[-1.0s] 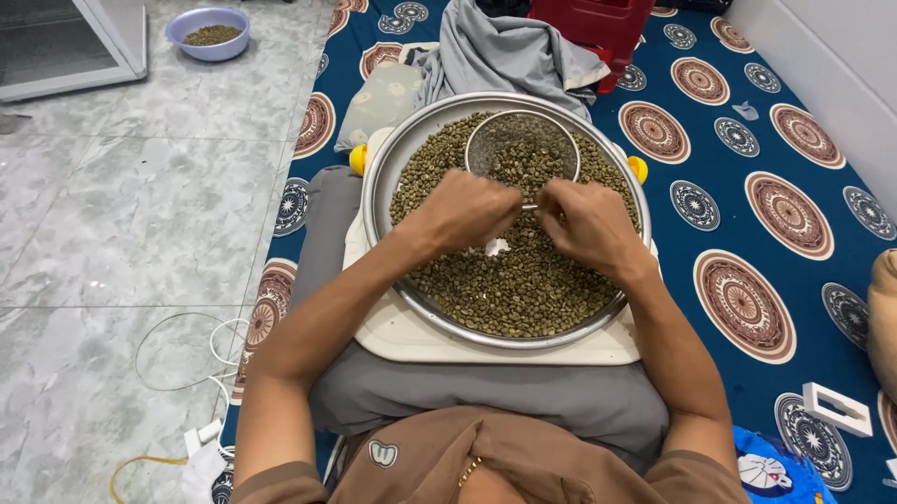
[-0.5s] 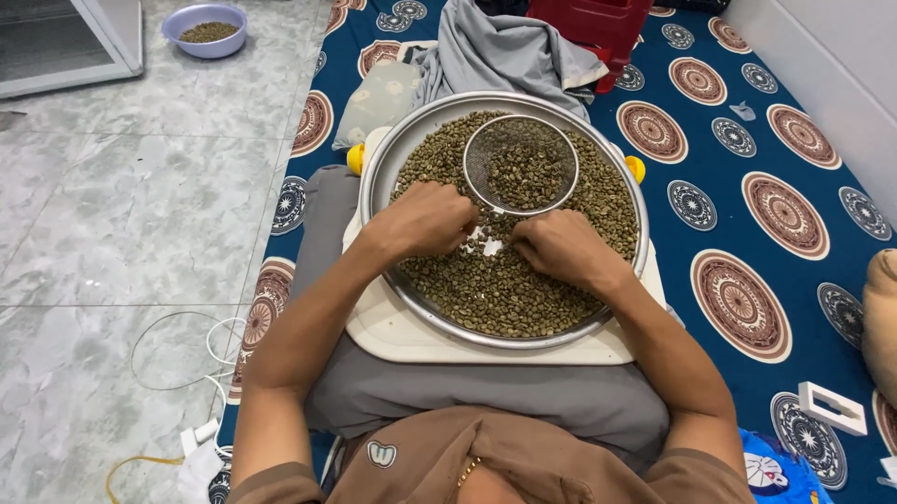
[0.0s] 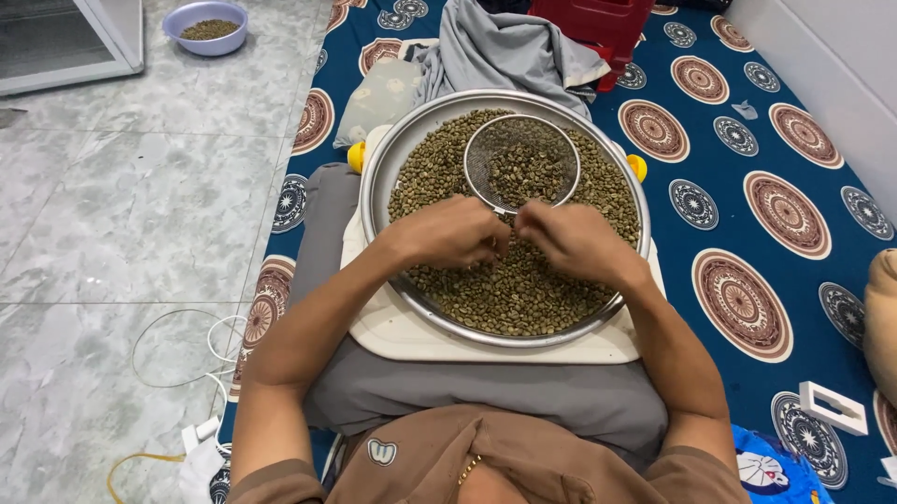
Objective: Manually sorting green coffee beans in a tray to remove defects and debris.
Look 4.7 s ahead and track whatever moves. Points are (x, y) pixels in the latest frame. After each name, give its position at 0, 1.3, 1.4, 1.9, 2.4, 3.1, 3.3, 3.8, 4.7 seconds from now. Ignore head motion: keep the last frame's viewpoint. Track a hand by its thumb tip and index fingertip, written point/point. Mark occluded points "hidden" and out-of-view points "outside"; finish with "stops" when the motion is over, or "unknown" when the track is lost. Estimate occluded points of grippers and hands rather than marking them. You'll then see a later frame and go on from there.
left hand: (488, 258)/(497, 257) (472, 261)/(477, 263) (474, 262)/(476, 263) (486, 223)/(493, 227) (485, 252)/(487, 253) (470, 260)/(477, 263) (466, 261)/(468, 261) (480, 252)/(485, 254) (473, 224)/(473, 228)
right hand: (527, 231)/(527, 228) (512, 267)/(514, 264) (515, 266)/(516, 265) (509, 278)/(511, 273) (517, 272)/(516, 271) (501, 276)/(505, 273) (513, 236)/(514, 235) (524, 217)/(520, 213) (492, 265)/(492, 260)

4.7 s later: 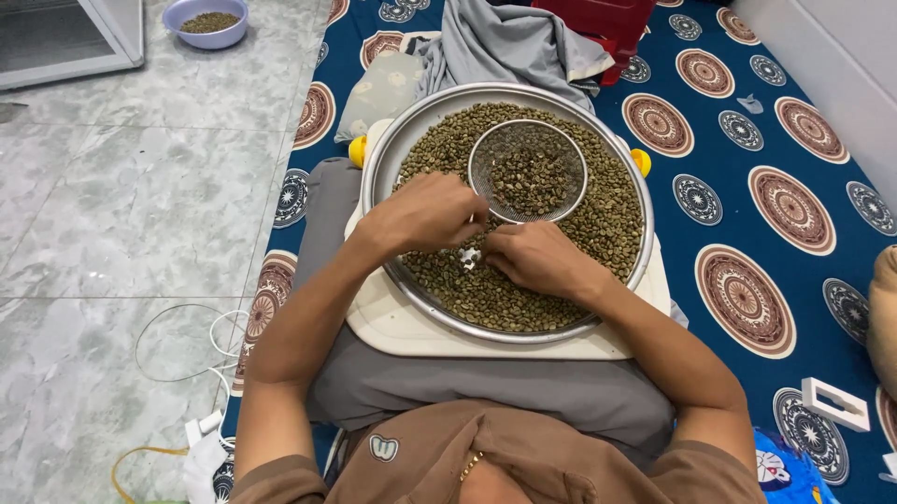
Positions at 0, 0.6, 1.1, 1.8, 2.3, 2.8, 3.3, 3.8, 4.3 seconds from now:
left hand: (474, 220)/(474, 224) (453, 233)/(459, 241) (458, 238)/(461, 245) (464, 219)/(468, 223) (459, 240)/(464, 250) (459, 244)/(461, 250) (493, 198)/(500, 197) (452, 269)/(454, 259) (461, 244)/(465, 247)
right hand: (492, 261)/(493, 256) (497, 258)/(498, 252) (500, 262)/(497, 253) (534, 200)/(539, 191) (518, 239)/(517, 242) (515, 237)/(512, 236) (506, 255)/(504, 250) (503, 259)/(495, 254) (513, 229)/(513, 222)

